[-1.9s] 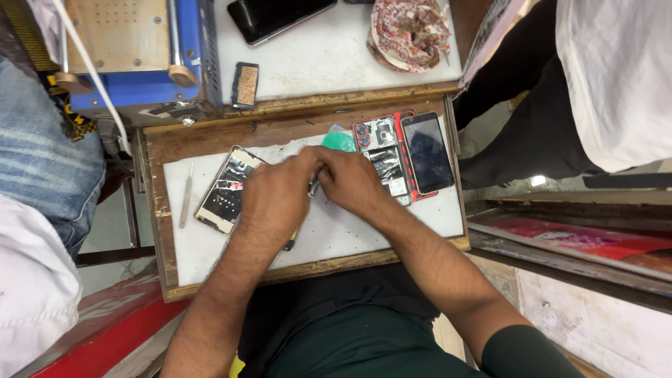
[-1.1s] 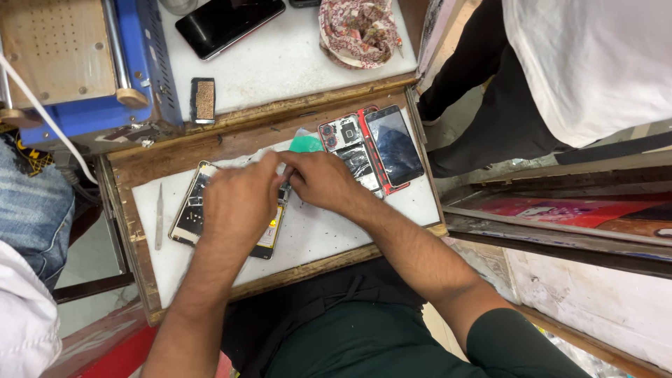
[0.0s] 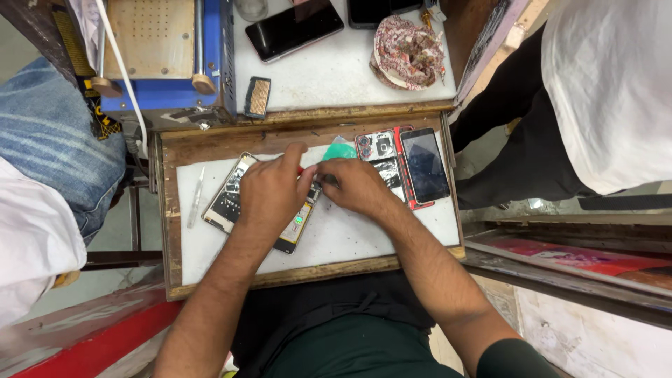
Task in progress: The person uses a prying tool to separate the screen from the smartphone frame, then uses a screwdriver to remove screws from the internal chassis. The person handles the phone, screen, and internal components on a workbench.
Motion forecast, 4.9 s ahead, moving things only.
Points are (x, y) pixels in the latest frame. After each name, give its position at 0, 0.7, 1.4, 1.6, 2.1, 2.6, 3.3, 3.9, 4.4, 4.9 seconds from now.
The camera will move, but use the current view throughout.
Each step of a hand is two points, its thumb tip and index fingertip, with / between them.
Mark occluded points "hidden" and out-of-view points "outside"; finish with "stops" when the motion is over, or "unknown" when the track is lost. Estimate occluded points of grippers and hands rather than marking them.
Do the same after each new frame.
red screwdriver with white cap: (302, 171) (299, 179) (305, 178) (313, 182) (325, 193) (305, 190) (270, 184) (307, 177) hidden hidden
left hand: (313, 169)/(299, 153) (302, 183)/(297, 167) (305, 182)/(302, 170) (306, 186)/(312, 173) (313, 191)/(312, 186) (275, 187)/(268, 179) (280, 181)/(263, 161) (323, 178)/(313, 155) (328, 181)/(324, 158) (323, 180)/(323, 164)
right hand: (325, 185)/(317, 173) (314, 182)/(319, 180) (324, 170)/(326, 167) (326, 167)/(327, 165) (329, 160)/(326, 155) (325, 163)/(323, 156) (331, 164)/(320, 155) (337, 163)/(323, 151) (333, 164)/(323, 148) (328, 180)/(322, 167)

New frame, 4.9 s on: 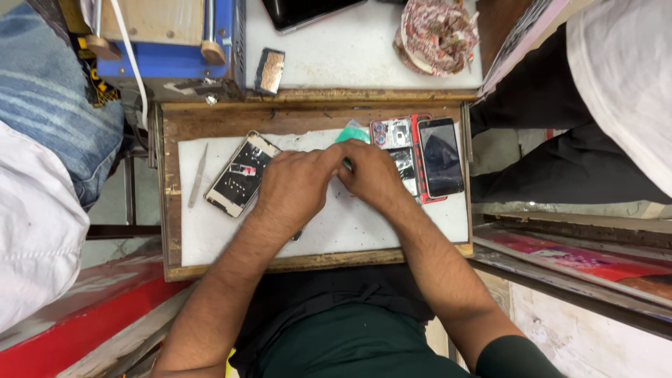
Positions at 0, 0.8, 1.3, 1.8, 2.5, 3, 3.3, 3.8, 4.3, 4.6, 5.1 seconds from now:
red screwdriver with white cap: hidden hidden hidden hidden (208, 163) (200, 157) (202, 159) (223, 175) (279, 177) (281, 176) (284, 176)
left hand: (333, 168)/(335, 151) (340, 169)/(337, 150) (335, 168)/(341, 152) (335, 166)/(334, 142) (220, 163)/(169, 129) (209, 156)/(208, 151) (212, 160)/(209, 154) (240, 177)/(232, 167) (288, 184)/(286, 174) stops

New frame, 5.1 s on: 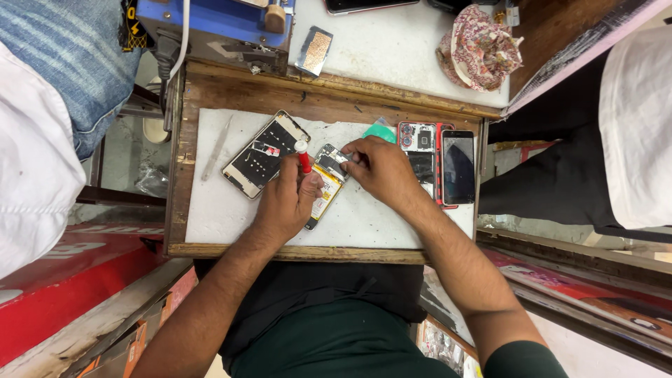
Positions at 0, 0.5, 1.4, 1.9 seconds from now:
red screwdriver with white cap: (306, 164) (305, 163) (294, 161) (325, 139)
left hand: (315, 175)/(309, 164) (315, 175)/(308, 166) (307, 162)/(301, 154) (334, 147)/(321, 109)

